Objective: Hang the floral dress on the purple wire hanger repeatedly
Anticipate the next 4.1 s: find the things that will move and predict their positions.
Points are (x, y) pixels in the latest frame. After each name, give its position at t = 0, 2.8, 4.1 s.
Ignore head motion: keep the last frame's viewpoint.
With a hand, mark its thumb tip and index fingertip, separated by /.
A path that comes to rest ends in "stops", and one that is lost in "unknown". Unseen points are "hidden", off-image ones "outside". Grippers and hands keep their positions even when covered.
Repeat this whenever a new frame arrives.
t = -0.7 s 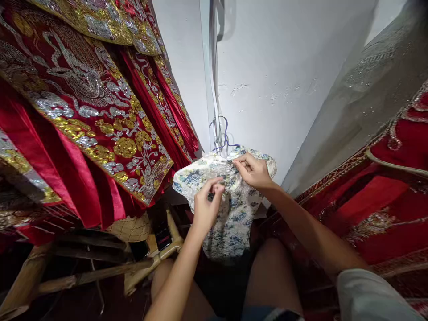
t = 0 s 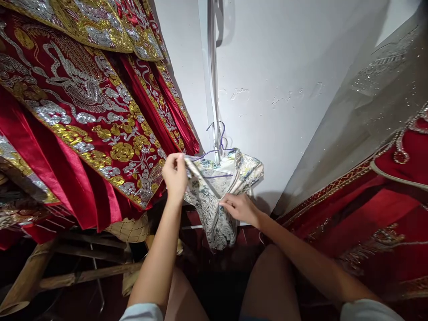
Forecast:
white and blue floral dress: (217, 194) (206, 242) (217, 211)
purple wire hanger: (217, 159) (217, 159) (234, 166)
left hand: (184, 156)/(186, 159) (179, 231)/(180, 232) (188, 185)/(187, 187)
right hand: (221, 202)/(223, 206) (226, 193)/(225, 203) (251, 185)/(260, 188)

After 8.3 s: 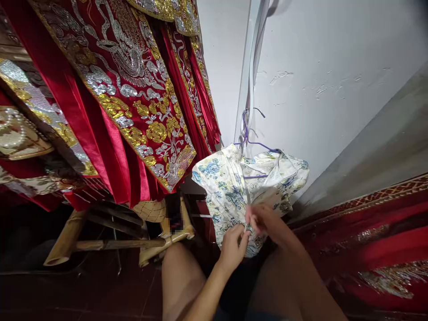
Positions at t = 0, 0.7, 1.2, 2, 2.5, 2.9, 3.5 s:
white and blue floral dress: (244, 194) (251, 198) (234, 186) (257, 201) (252, 228) (233, 232) (244, 222)
left hand: (246, 231)/(243, 241) (241, 184)/(242, 176) (200, 148)/(204, 152) (223, 196)/(224, 200) (253, 213)/(247, 193) (224, 218)/(225, 203) (211, 218)/(208, 225)
right hand: (244, 204)/(247, 221) (251, 166)/(249, 185) (238, 189)/(239, 206) (267, 222)/(268, 244) (256, 227)/(256, 217) (241, 199)/(240, 204) (261, 168)/(263, 176)

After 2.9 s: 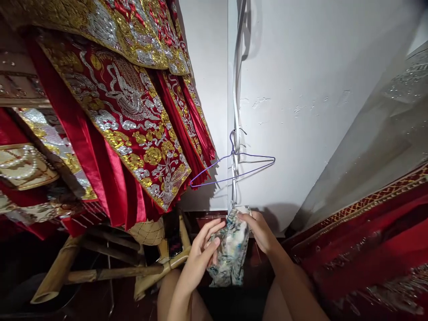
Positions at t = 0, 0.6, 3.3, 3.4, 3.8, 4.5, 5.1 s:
white and blue floral dress: (231, 250) (242, 239) (238, 247) (228, 253) (207, 255) (240, 209) (236, 219)
purple wire hanger: (233, 167) (233, 167) (199, 200) (197, 206) (207, 224) (241, 171) (241, 171)
left hand: (221, 235)/(222, 219) (209, 236)/(207, 244) (197, 169)/(198, 171) (201, 175)/(201, 176) (232, 195)/(220, 192) (207, 215)/(209, 208) (216, 232)/(209, 221)
right hand: (237, 214)/(237, 220) (254, 182)/(257, 190) (286, 250)/(247, 232) (256, 222)/(243, 198) (269, 205)/(268, 214) (310, 168)/(303, 169) (306, 203)/(298, 200)

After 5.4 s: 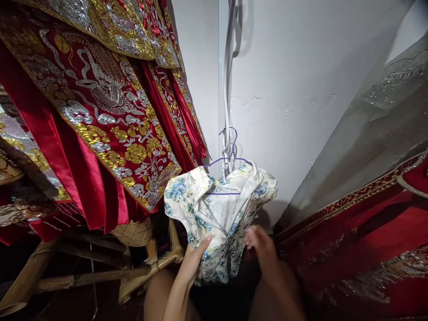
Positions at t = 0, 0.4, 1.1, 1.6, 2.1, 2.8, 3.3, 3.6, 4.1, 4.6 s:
white and blue floral dress: (219, 218) (222, 215) (220, 214) (216, 214) (226, 209) (222, 209) (221, 209) (224, 211) (227, 212) (230, 211)
left hand: (209, 234)/(204, 223) (214, 237)/(209, 225) (215, 240)/(208, 227) (195, 237)/(185, 232) (228, 249)/(228, 246) (228, 248)/(227, 253) (228, 254)/(227, 261) (228, 256)/(226, 264) (229, 261)/(228, 270) (230, 247)/(230, 251)
right hand: (250, 228)/(249, 232) (231, 241)/(232, 249) (236, 244)/(234, 244) (232, 244)/(231, 248) (230, 247)/(228, 249) (229, 239)/(227, 238) (233, 214)/(232, 215) (232, 201)/(230, 201) (234, 176)/(232, 176) (237, 179)/(235, 179)

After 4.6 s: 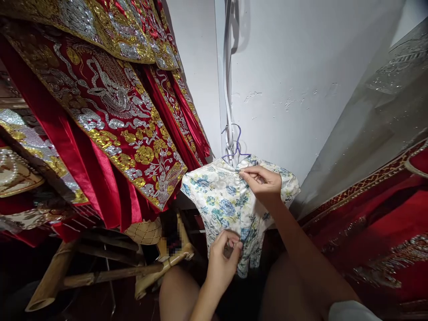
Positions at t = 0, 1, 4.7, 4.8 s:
white and blue floral dress: (237, 205) (236, 189) (234, 251) (232, 240)
left hand: (239, 240)/(239, 244) (184, 155)/(188, 160) (203, 245)/(193, 249) (202, 251)/(193, 254)
right hand: (243, 174)/(241, 174) (235, 213)/(236, 217) (253, 197)/(253, 211) (255, 196)/(254, 207)

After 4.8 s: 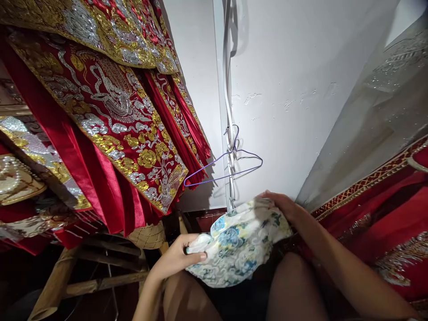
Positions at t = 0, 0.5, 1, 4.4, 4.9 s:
white and blue floral dress: (237, 243) (230, 227) (237, 216) hidden hidden
purple wire hanger: (228, 166) (228, 166) (253, 168) hidden (234, 165)
left hand: (207, 254)/(198, 257) (194, 239)/(190, 236) (204, 200)/(197, 201) unknown
right hand: (260, 197)/(258, 208) (245, 183)/(238, 174) (272, 193)/(276, 194) (304, 252)/(263, 214) unknown

